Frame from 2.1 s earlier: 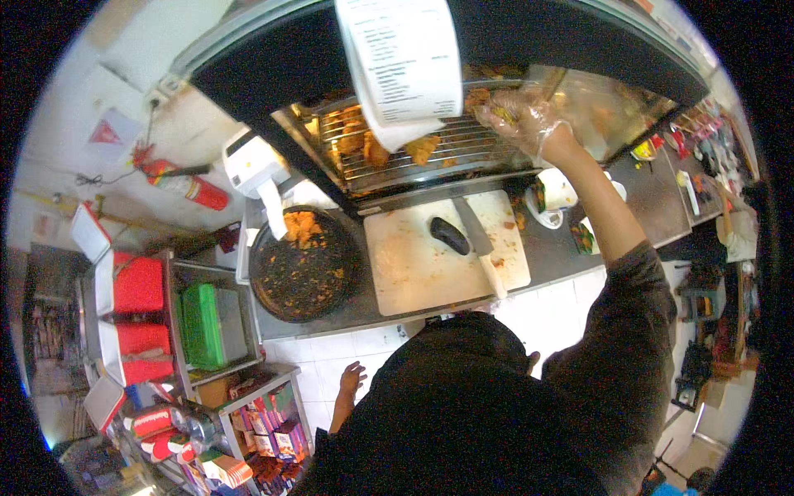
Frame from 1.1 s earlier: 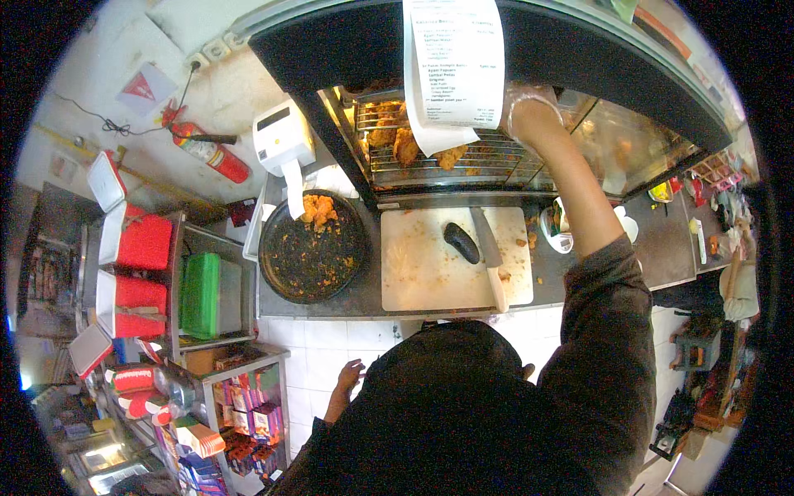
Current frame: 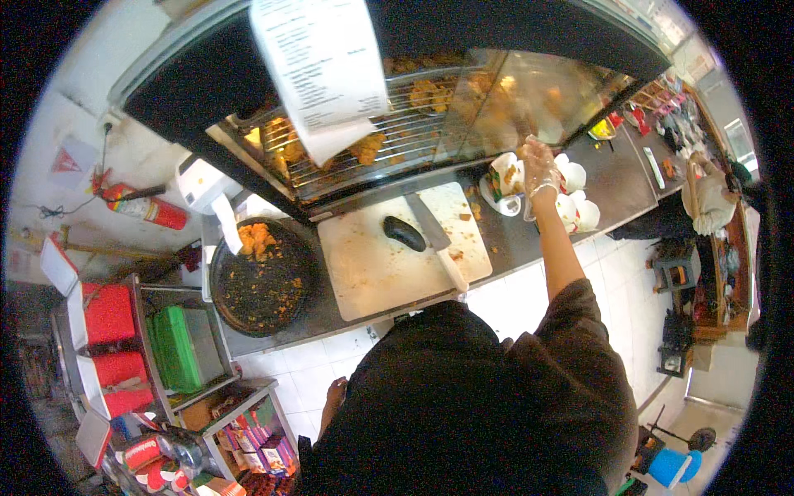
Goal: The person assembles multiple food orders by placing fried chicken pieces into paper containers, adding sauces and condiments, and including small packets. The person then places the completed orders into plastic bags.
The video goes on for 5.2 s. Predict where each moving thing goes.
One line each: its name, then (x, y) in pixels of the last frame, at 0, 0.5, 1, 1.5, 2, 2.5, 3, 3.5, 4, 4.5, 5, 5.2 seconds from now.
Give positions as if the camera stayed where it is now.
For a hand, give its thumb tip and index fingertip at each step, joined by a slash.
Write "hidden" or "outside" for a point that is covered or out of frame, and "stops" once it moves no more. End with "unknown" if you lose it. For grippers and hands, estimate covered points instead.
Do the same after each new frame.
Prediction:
white paper food container: (506, 176) (506, 176) (506, 176) (507, 180) (515, 179) (515, 179) (515, 179) (515, 179) (515, 179) (515, 179) (520, 185) (544, 190)
left hand: (348, 378)/(346, 374) (340, 358)/(338, 353) (407, 342)/(403, 337) (391, 385)/(390, 380) (357, 398)/(354, 395) (344, 392)/(342, 386) (350, 387)/(344, 380) (346, 381)/(344, 375) (328, 376)/(324, 368) (335, 384)/(330, 374) (332, 358)/(330, 351) (355, 355)/(351, 348)
right hand: (524, 161)/(524, 145) (526, 180)/(527, 171) (522, 180)/(522, 177) (500, 185)/(498, 181) (507, 177)/(507, 171) (475, 195)/(476, 192) (443, 114)/(440, 99) (360, 75)/(374, 53) (350, 83)/(356, 59) (533, 160)/(537, 153) (536, 184)/(539, 185) (566, 188)/(567, 188)

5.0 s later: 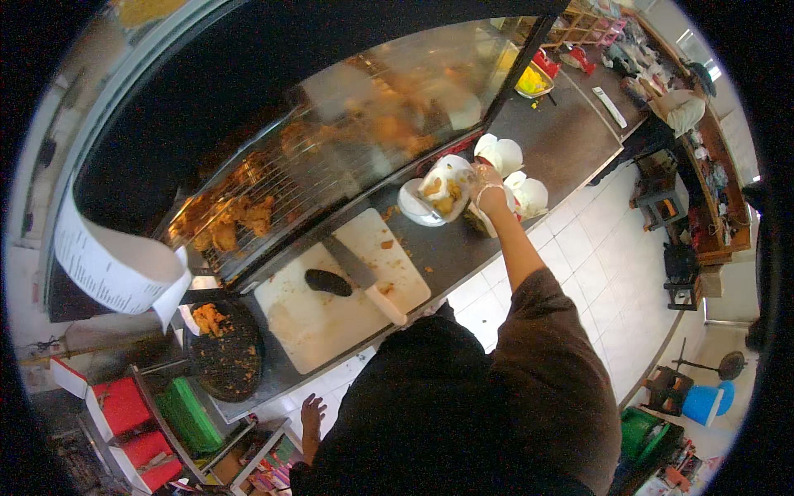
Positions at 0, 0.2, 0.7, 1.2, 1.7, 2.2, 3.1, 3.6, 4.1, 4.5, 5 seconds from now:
white paper food container: (444, 186) (473, 183) (532, 154) (533, 155) (540, 160) stops
white paper food container: (499, 154) (499, 154) (499, 154) (499, 154) (499, 154) (499, 154) (490, 161) (490, 169) (474, 164) (420, 196) (421, 190)
left hand: (314, 399)/(313, 392) (333, 393)/(330, 386) (363, 395)/(358, 387) (379, 392)/(374, 386) (386, 380)/(381, 371) (386, 375)/(381, 368) (395, 382)/(390, 375) (389, 377)/(384, 371) (386, 389)/(382, 383) (349, 391)/(345, 386) (339, 426)/(335, 417)
right hand: (463, 178)/(469, 177) (501, 170)/(505, 169) (556, 162)/(558, 166) (519, 173)/(518, 165) (521, 179)/(516, 170) (488, 169)/(484, 166) (483, 176)/(483, 175) (489, 154)/(489, 149) (487, 149)/(482, 141) (431, 186)/(436, 177) (408, 201)/(414, 188)

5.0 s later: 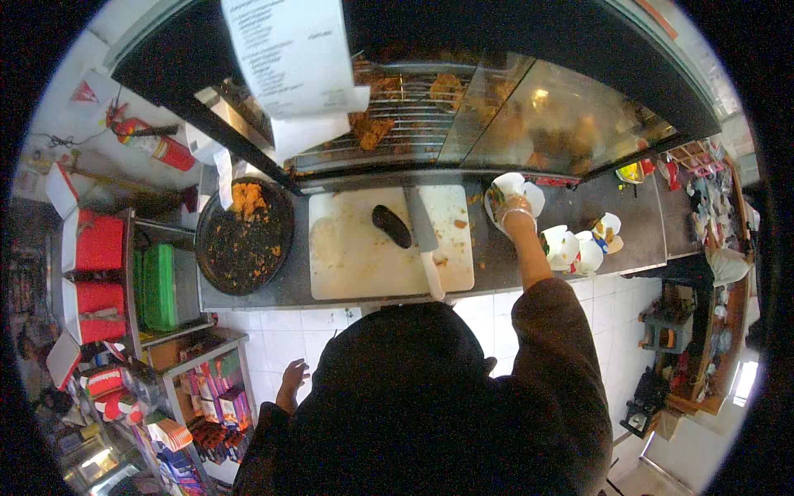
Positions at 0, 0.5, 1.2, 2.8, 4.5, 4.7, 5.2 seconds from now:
left hand: (306, 367)/(306, 357) (310, 348)/(313, 343) (323, 348)/(324, 347) unknown
right hand: (496, 199)/(505, 192) (389, 78)/(395, 64) (380, 49)/(406, 51) (431, 74)/(448, 70) (539, 200)/(541, 200) (540, 189)/(540, 184) (412, 72)/(406, 55)

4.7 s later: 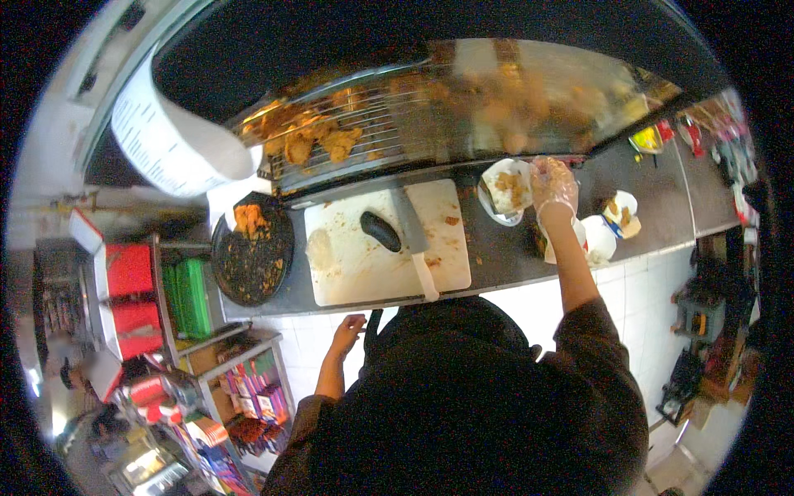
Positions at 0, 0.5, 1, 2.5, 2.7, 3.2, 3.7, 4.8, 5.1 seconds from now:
paper food container with green print: (550, 243) (550, 243) (550, 243) (545, 233) (530, 220) (494, 213) (439, 206) (507, 188) (505, 190)
left hand: (362, 317)/(362, 317) (357, 355)/(358, 352) (337, 343)/(341, 342) (339, 324)/(339, 321) (333, 330)/(334, 326) (328, 353)/(332, 348) (346, 358)/(346, 354) (499, 197)/(499, 195) (504, 200)/(484, 189)
right hand: (532, 174)/(532, 169) (352, 81)/(348, 62) (405, 127)/(370, 102) (572, 222)/(572, 220) (557, 205)/(559, 203) (436, 170)/(433, 157) (346, 76)/(347, 62) (317, 101)/(316, 95) (316, 112)/(308, 102)

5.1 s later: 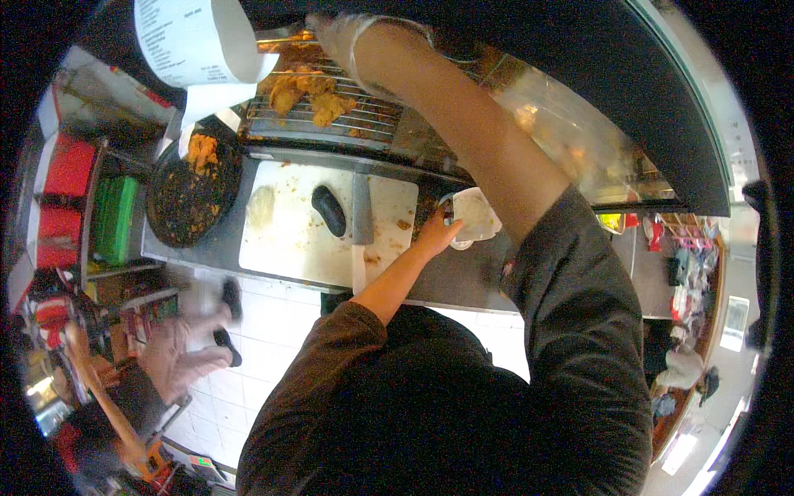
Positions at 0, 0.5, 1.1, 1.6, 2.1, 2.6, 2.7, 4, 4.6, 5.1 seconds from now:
paper food container with green print: (474, 216) (474, 213) (473, 216) (466, 218) (457, 219) stops
left hand: (461, 223)/(444, 206) (456, 230)/(439, 201) (456, 228)/(437, 202) (308, 285)/(317, 266) (243, 340)/(243, 334) (102, 390)/(132, 363) unknown
right hand: (335, 63)/(329, 51) (460, 223)/(464, 217) (460, 223)/(463, 213) (308, 54)/(333, 35) (387, 49)/(403, 43) (463, 65)/(463, 54) (460, 63)/(459, 49) (399, 52)/(412, 50) (381, 40)/(380, 26) (380, 38)/(380, 26)

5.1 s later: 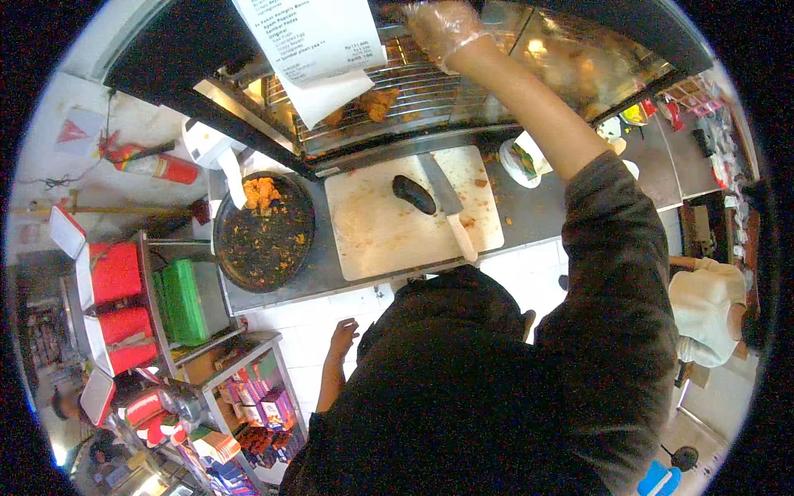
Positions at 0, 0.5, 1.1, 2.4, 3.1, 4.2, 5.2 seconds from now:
paper food container with green print: (527, 155) (527, 155) (527, 155) (569, 155) (601, 159) hidden hidden
paper food container with red print: (599, 190) (599, 190) (599, 190) (599, 190) (547, 157) (525, 166) (525, 166)
left hand: (356, 323)/(353, 319) (346, 356)/(346, 355) (334, 340)/(334, 334) (329, 335)/(328, 328) (336, 339)/(337, 335) (361, 348)/(358, 342) (357, 344)/(355, 342)
right hand: (408, 26)/(399, 18) (533, 115)/(534, 103) (427, 186)/(423, 175) (556, 179)/(562, 182) (539, 174)/(544, 167) (394, 36)/(396, 29) (380, 20)/(398, 20)

